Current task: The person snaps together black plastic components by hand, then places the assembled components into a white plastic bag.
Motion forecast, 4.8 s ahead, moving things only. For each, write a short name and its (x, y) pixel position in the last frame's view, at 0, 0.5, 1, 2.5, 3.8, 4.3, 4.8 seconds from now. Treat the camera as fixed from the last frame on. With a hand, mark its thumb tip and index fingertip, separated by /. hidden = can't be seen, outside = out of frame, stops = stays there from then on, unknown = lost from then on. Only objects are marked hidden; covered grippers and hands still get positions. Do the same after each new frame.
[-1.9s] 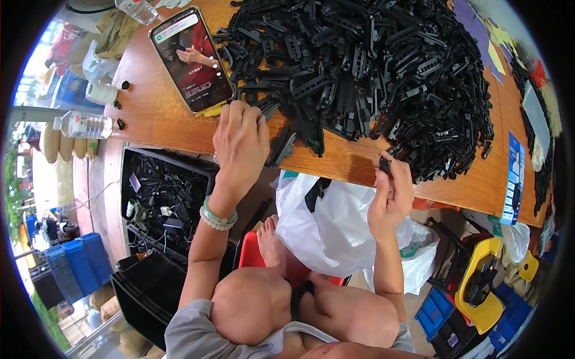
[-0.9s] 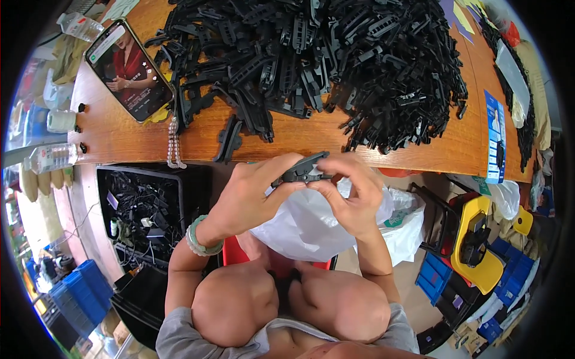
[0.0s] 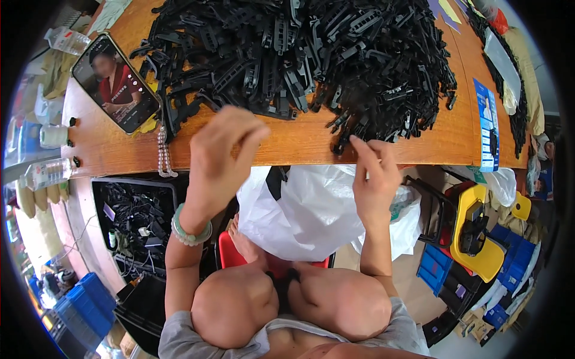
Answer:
large black plastic clip lever: hidden hidden (302, 128) (300, 181) hidden hidden hidden
small black plastic clip base: (341, 143) (315, 133) (331, 163) (306, 187) hidden hidden hidden
large black plastic clip lever: hidden hidden hidden hidden (322, 166) (317, 180) (314, 183)
small black plastic clip base: hidden hidden hidden hidden (329, 181) (320, 189) (317, 190)
left hand: (258, 131)/(258, 127) (266, 82)/(280, 72) (287, 133)/(290, 115) (297, 199)/(301, 176) (313, 180)/(320, 170) (309, 197)/(314, 174) (306, 198)/(312, 177)
right hand: (356, 157)/(357, 139) (320, 141)/(318, 123) (325, 162)/(333, 153) (315, 189)/(317, 168) (327, 178)/(330, 172) (315, 194)/(330, 168) (313, 191)/(326, 173)

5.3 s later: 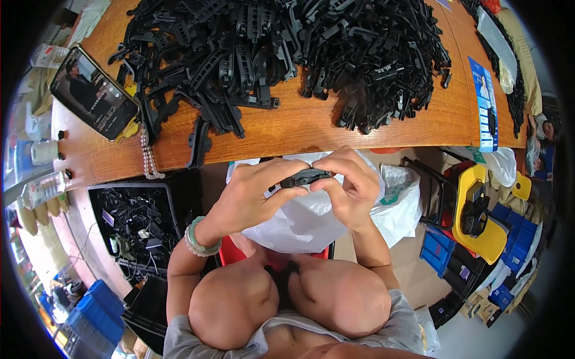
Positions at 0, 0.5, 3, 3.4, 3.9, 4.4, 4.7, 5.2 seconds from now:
large black plastic clip lever: (204, 143) (204, 143) (204, 143) (204, 143) (204, 143) (205, 137) (205, 137) (189, 136)
left hand: (300, 191)/(304, 167) (300, 190)/(299, 161) (289, 181)/(293, 153) (290, 182)/(294, 156) (288, 187)/(291, 160) (208, 148)/(194, 146) (208, 147)/(197, 142) (191, 141)/(186, 138)
right hand: (307, 185)/(318, 160) (310, 180)/(308, 163) (301, 173)/(312, 147) (301, 173)/(308, 152) (299, 175)/(304, 152) (318, 136)/(328, 128) (328, 143)/(337, 140) (327, 150)/(330, 139)

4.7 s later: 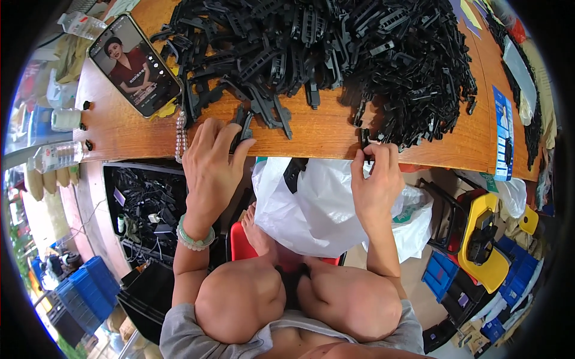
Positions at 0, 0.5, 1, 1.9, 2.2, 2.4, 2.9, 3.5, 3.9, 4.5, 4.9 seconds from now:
large black plastic clip lever: (244, 128) (229, 126) (312, 165) (331, 173) (318, 181) (291, 182) hidden hidden hidden hidden hidden
small black plastic clip base: (367, 145) (363, 152) (326, 180) (333, 180) (320, 188) (287, 186) hidden hidden hidden hidden hidden
large black plastic clip lever: hidden hidden (260, 113) (260, 113) (260, 113) (260, 113) (252, 122) (321, 154) (325, 165) (323, 166) hidden
small black plastic clip base: (360, 111) (360, 111) (360, 111) (360, 111) (360, 111) (360, 111) (317, 117) (332, 166) (329, 174) (329, 171) hidden
left hand: (246, 139)/(236, 132) (230, 130)/(225, 126) (299, 158)/(304, 147) (318, 186)/(328, 165) (308, 200)/(313, 179) (288, 168)/(290, 154) (249, 137)/(263, 124) (318, 169)/(320, 154) (315, 183)/(319, 156) (318, 182)/(318, 157) (271, 115)/(262, 112)
right hand: (360, 152)/(370, 151) (359, 159)/(364, 149) (328, 185)/(332, 176) (325, 185)/(341, 161) (329, 189)/(338, 162) (355, 141)/(361, 121) (331, 130)/(328, 118) (327, 175)/(334, 162) (326, 179)/(334, 150) (328, 178)/(332, 158) (365, 110)/(362, 90)

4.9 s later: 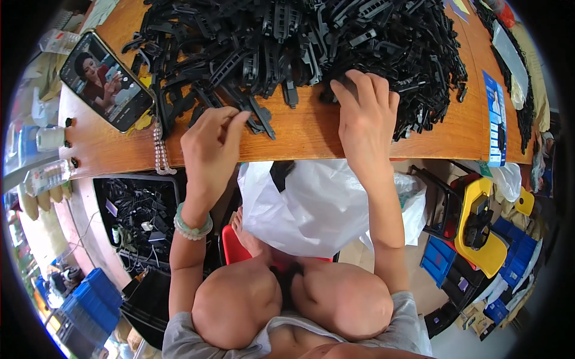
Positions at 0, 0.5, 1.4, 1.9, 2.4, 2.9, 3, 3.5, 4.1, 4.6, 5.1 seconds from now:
large black plastic clip lever: (243, 109) (239, 128) (296, 164) (301, 175) (291, 189) hidden hidden hidden hidden hidden hidden
small black plastic clip base: hidden (315, 112) (308, 174) (307, 185) (297, 195) hidden hidden hidden hidden hidden hidden
large black plastic clip lever: (262, 118) (262, 118) (262, 118) (262, 118) (262, 118) (276, 124) (269, 128) (308, 166) (307, 172) (305, 176) hidden
small black plastic clip base: hidden (310, 100) (310, 100) (310, 100) (310, 100) (312, 105) (339, 121) (314, 186) (310, 185) (309, 183) hidden
left hand: (245, 119)/(237, 116) (234, 141)/(225, 145) (299, 185)/(295, 152) (296, 191)/(300, 164) (292, 192)/(293, 168) (256, 132)/(266, 116) (256, 132)/(259, 116) (298, 165)/(306, 164) (302, 191)/(307, 161) (300, 196)/(303, 168) (238, 108)/(227, 100)
right hand: (345, 106)/(341, 84) (325, 127)/(322, 113) (310, 177)/(317, 165) (303, 190)/(315, 159) (316, 188)/(316, 167) (329, 111)/(329, 103) (336, 135)/(344, 129) (313, 191)/(320, 177) (317, 171)/(333, 150) (314, 187)/(318, 166) (316, 74)/(325, 60)

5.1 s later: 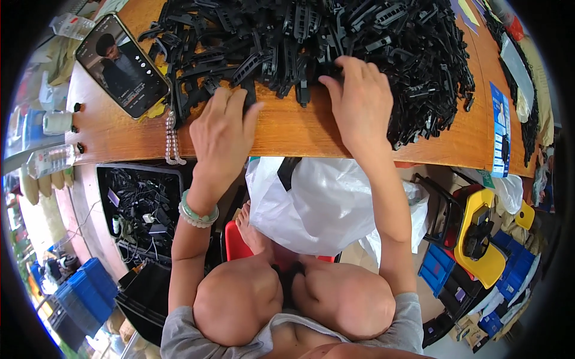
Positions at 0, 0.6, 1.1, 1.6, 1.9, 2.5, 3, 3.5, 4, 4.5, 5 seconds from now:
large black plastic clip lever: (248, 95) (266, 129) (305, 149) (308, 163) (313, 162) hidden hidden hidden hidden hidden hidden
small black plastic clip base: hidden (321, 142) (311, 160) (313, 170) (317, 169) hidden hidden hidden hidden hidden hidden
large black plastic clip lever: hidden hidden hidden hidden hidden (258, 73) (291, 116) (309, 149) (308, 151) (312, 167) hidden
small black plastic clip base: hidden hidden hidden hidden hidden (339, 96) (356, 137) (309, 167) (313, 161) (316, 173) hidden
left hand: (254, 103)/(243, 94) (276, 127)/(264, 123) (305, 170)/(303, 139) (306, 177)/(312, 151) (307, 179)/(313, 151) (260, 89)/(249, 65) (280, 129)/(276, 118) (300, 147)/(305, 150) (307, 170)/(312, 141) (309, 179)/(316, 156) (245, 132)/(244, 119)
right hand: (332, 76)/(342, 62) (333, 150)/(330, 133) (319, 169)/(324, 151) (314, 171)/(326, 152) (311, 178)/(325, 153) (345, 119)/(333, 103) (347, 143)/(356, 129) (323, 168)/(320, 161) (321, 167)/(327, 151) (316, 173)/(328, 153) (360, 123)/(360, 109)

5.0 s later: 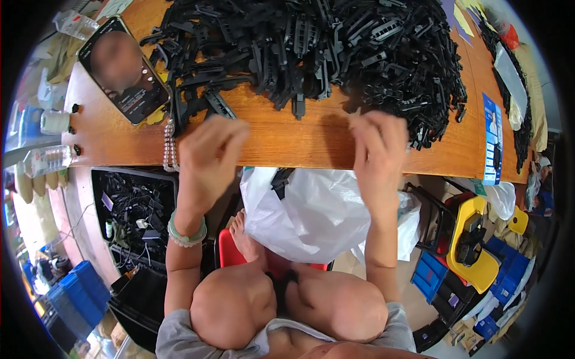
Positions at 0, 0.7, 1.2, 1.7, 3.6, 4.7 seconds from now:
large black plastic clip lever: (220, 104) (236, 99) (295, 140) (303, 161) hidden hidden
small black plastic clip base: hidden (360, 132) (317, 170) (314, 169) hidden hidden
large black plastic clip lever: (203, 133) (203, 133) (203, 133) (203, 133) (299, 162) (301, 177)
small black plastic clip base: hidden (337, 107) (337, 107) (337, 107) (303, 177) (307, 183)
left hand: (242, 142)/(242, 130) (227, 116)/(231, 95) (288, 149)/(297, 125) (305, 179)/(305, 149) (287, 156)/(296, 145) (293, 196)/(298, 176)
right hand: (353, 135)/(354, 121) (347, 121)/(355, 112) (321, 174)/(322, 159) (311, 177)/(320, 156) (304, 182)/(309, 169) (312, 185)/(323, 164)

